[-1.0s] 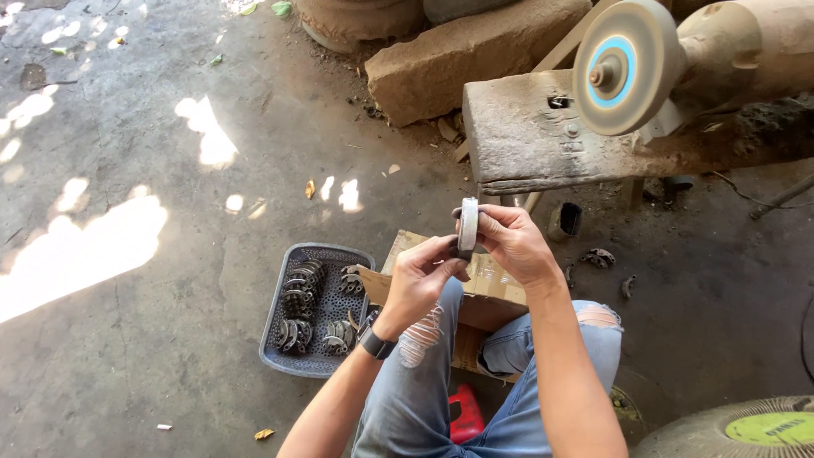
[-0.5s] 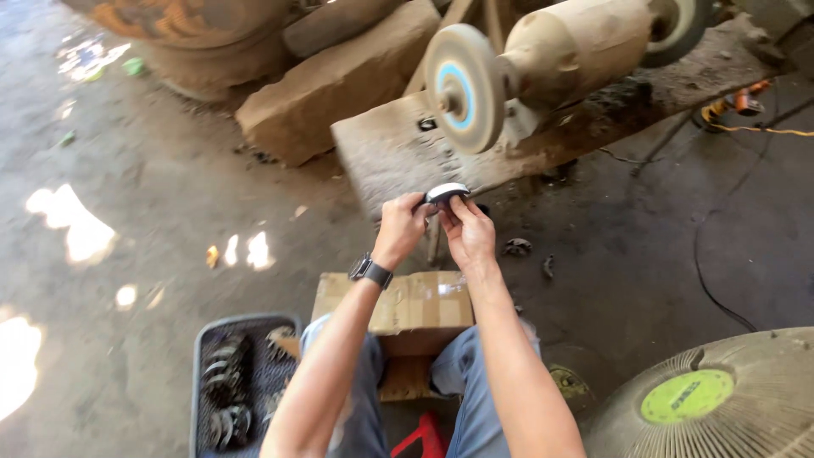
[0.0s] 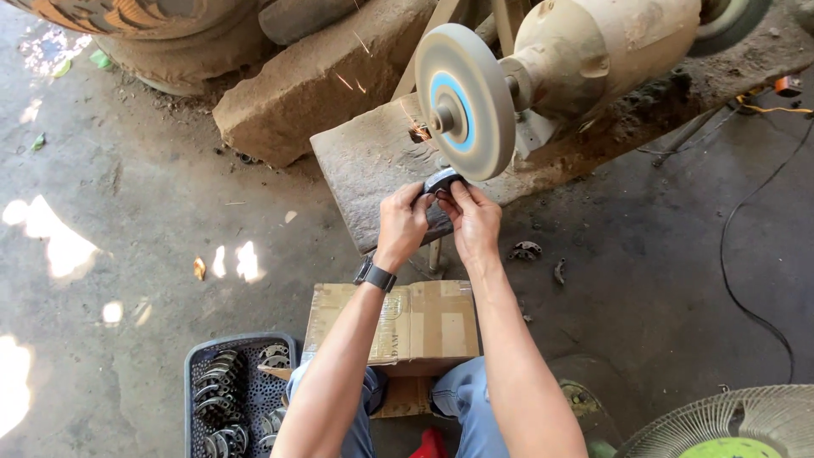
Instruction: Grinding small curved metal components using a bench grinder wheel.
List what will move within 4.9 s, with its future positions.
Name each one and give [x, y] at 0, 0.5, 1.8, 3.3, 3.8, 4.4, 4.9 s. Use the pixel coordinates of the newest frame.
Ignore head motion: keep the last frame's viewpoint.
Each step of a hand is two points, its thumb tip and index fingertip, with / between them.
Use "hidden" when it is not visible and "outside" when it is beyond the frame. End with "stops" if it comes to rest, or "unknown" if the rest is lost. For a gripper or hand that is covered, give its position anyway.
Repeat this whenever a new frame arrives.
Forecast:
curved metal clutch shoe: [441, 181] [434, 183] [439, 184] [252, 357] [245, 368] [295, 378] [283, 382]
left hand: [428, 197]/[425, 191] [419, 195]/[418, 183] [431, 193]/[428, 183] [267, 384]/[261, 364] [262, 385]/[252, 375] [308, 378]/[303, 380] [297, 383]/[290, 382]
right hand: [457, 185]/[451, 181] [451, 186]/[445, 181] [463, 191]/[457, 184] [259, 339]/[249, 330] [242, 352]/[233, 342] [218, 362]/[210, 346] [246, 349]/[237, 333]

